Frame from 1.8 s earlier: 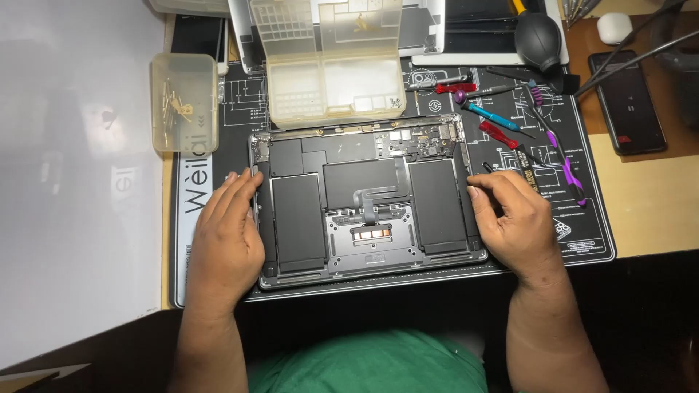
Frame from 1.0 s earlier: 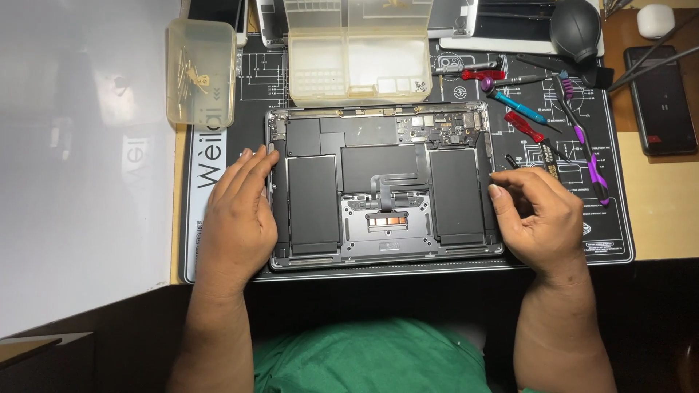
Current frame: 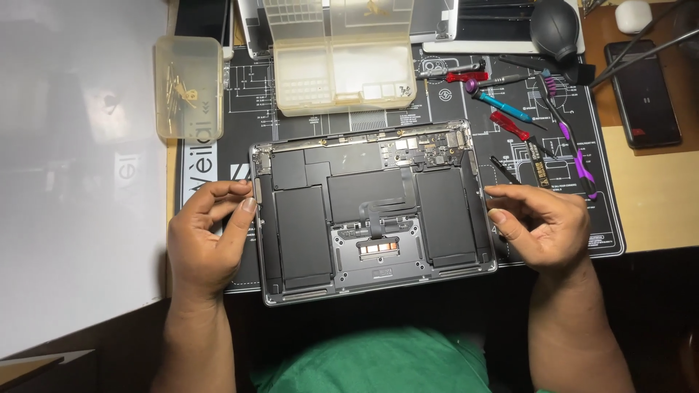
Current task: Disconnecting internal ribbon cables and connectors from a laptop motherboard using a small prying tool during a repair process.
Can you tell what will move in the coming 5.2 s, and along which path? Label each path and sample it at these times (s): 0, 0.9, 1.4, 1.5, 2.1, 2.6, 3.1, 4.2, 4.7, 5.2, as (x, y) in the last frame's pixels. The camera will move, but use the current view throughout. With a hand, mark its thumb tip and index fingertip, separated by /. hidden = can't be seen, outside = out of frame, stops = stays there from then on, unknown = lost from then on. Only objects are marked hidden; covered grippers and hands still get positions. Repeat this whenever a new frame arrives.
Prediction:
left hand: (250, 202)/(247, 191) (251, 201)/(247, 188) (253, 211)/(247, 185) (252, 210)/(246, 186) (254, 199)/(243, 180) (234, 197)/(241, 178) (235, 196)/(242, 178) (234, 197)/(241, 178) (270, 214)/(242, 172) (280, 212)/(243, 155)
right hand: (495, 210)/(493, 190) (482, 201)/(485, 186) (487, 222)/(489, 192) (488, 222)/(489, 193) (505, 187)/(497, 178) (537, 199)/(537, 199) (558, 179)/(556, 176) (544, 183)/(548, 180) (530, 184)/(541, 176) (527, 186)/(538, 177)

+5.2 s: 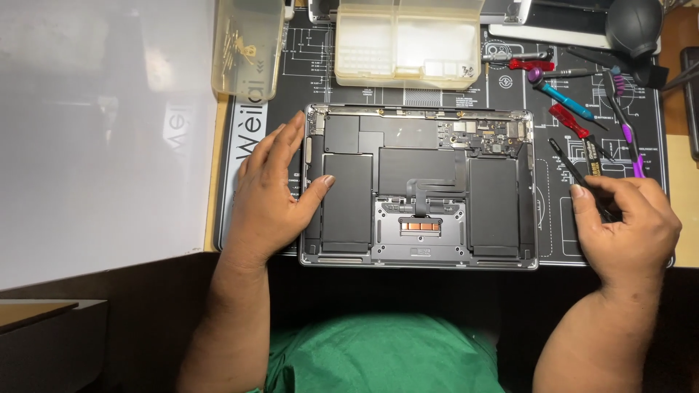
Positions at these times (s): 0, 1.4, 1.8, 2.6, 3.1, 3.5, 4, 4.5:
open silver laptop with exposed internals: (419, 186) (419, 186) (419, 186) (424, 189) (447, 213) (470, 218) (619, 200) (543, 207)
left hand: (328, 180)/(300, 117) (288, 170)/(292, 116) (290, 168)/(291, 115) (366, 121)/(353, 112) (370, 158)/(353, 143) (314, 149)/(341, 135) (341, 188)/(359, 160) (371, 190)/(401, 194)
right hand: (577, 186)/(590, 179) (584, 190)/(593, 183) (585, 190)/(593, 185) (420, 312)/(405, 289) (428, 283)/(416, 308) (495, 290)/(488, 336) (654, 294)/(668, 296) (583, 274)/(557, 270)

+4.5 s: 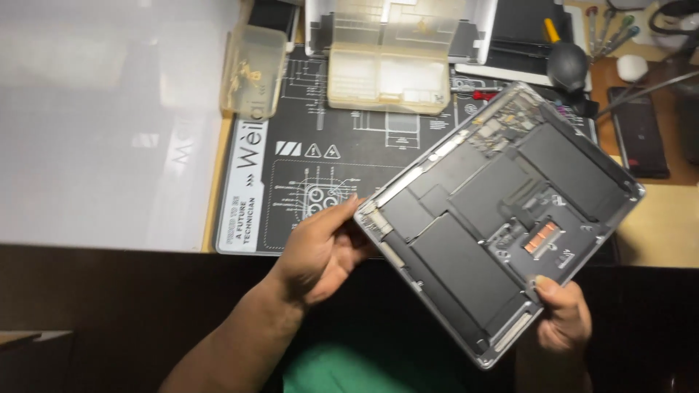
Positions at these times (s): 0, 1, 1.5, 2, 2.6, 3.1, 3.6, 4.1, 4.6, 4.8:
open silver laptop with exposed internals: (502, 216) (502, 217) (511, 211) (451, 259) (404, 210) (417, 201) (410, 195) (406, 192) stops
left hand: (354, 199)/(381, 202) (355, 236)/(361, 229) (289, 196)/(308, 206) (332, 156)/(328, 173) (293, 183)/(274, 195) (298, 189)/(272, 196) (307, 186)/(277, 194) (315, 196)/(293, 201) stops
right hand: (542, 278)/(520, 276) (552, 298)/(549, 303) (591, 278)/(580, 286) (538, 234)/(528, 210) (541, 180)/(498, 170) (513, 169)/(516, 144) (500, 162)/(509, 145) (488, 155)/(500, 145) (488, 147)/(495, 148) (489, 146)/(488, 152)

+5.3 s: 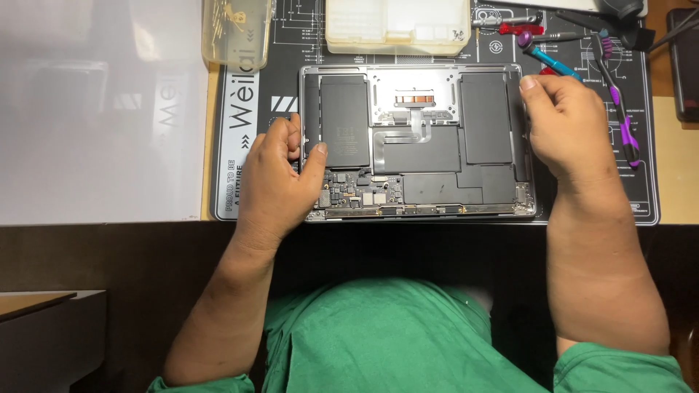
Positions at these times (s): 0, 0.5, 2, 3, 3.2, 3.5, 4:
left hand: (320, 150)/(296, 158) (282, 124)/(260, 131) (285, 127)/(262, 131) (297, 135)/(268, 136) (349, 182)/(333, 158) (369, 178)/(356, 171) (359, 162)/(333, 164)
right hand: (530, 82)/(538, 120) (404, 164)/(404, 154) (360, 179)/(379, 185) (395, 175)/(396, 167) (472, 162)/(468, 154) (581, 137)/(578, 141) (592, 148)/(589, 146)

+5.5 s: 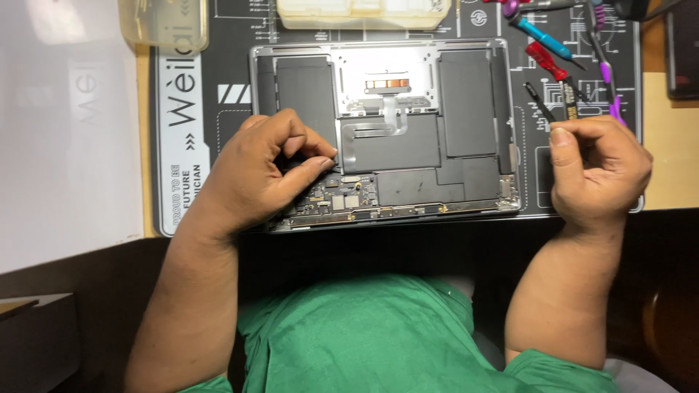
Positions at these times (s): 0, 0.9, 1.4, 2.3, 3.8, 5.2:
left hand: (324, 160)/(288, 161) (324, 159)/(292, 163) (325, 152)/(291, 161) (326, 157)/(289, 164) (217, 87)/(235, 97) (254, 75)/(254, 79)
right hand: (562, 127)/(558, 133) (562, 128)/(557, 132) (566, 128)/(561, 128) (566, 127)/(564, 126) (566, 128)/(564, 126) (586, 106)/(581, 106)

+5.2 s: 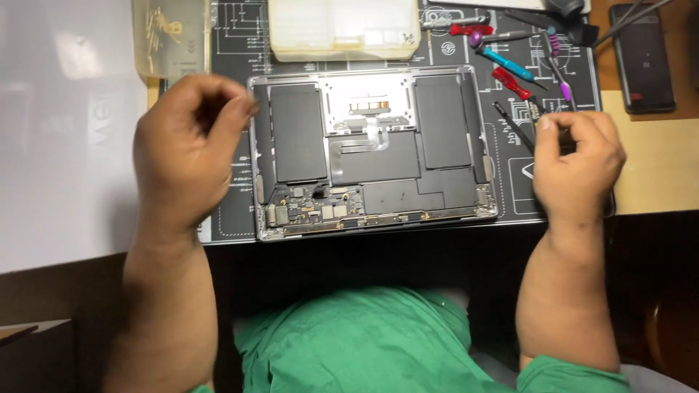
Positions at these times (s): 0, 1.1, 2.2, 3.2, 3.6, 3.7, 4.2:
red-handled screwdriver: (469, 29) (469, 29) (469, 29) (555, 153) (601, 217) (590, 235) (563, 209)
left hand: (249, 100)/(248, 103) (230, 153)/(229, 145) (231, 156)/(235, 151) (230, 156)/(236, 147) (226, 157)/(225, 137) (225, 157)/(227, 141) (226, 156)/(229, 142)
right hand: (551, 122)/(547, 122) (584, 106)/(592, 96) (502, 57)/(495, 53) outside (568, 206)/(595, 181) (564, 222)/(570, 204) (533, 211)/(600, 195)

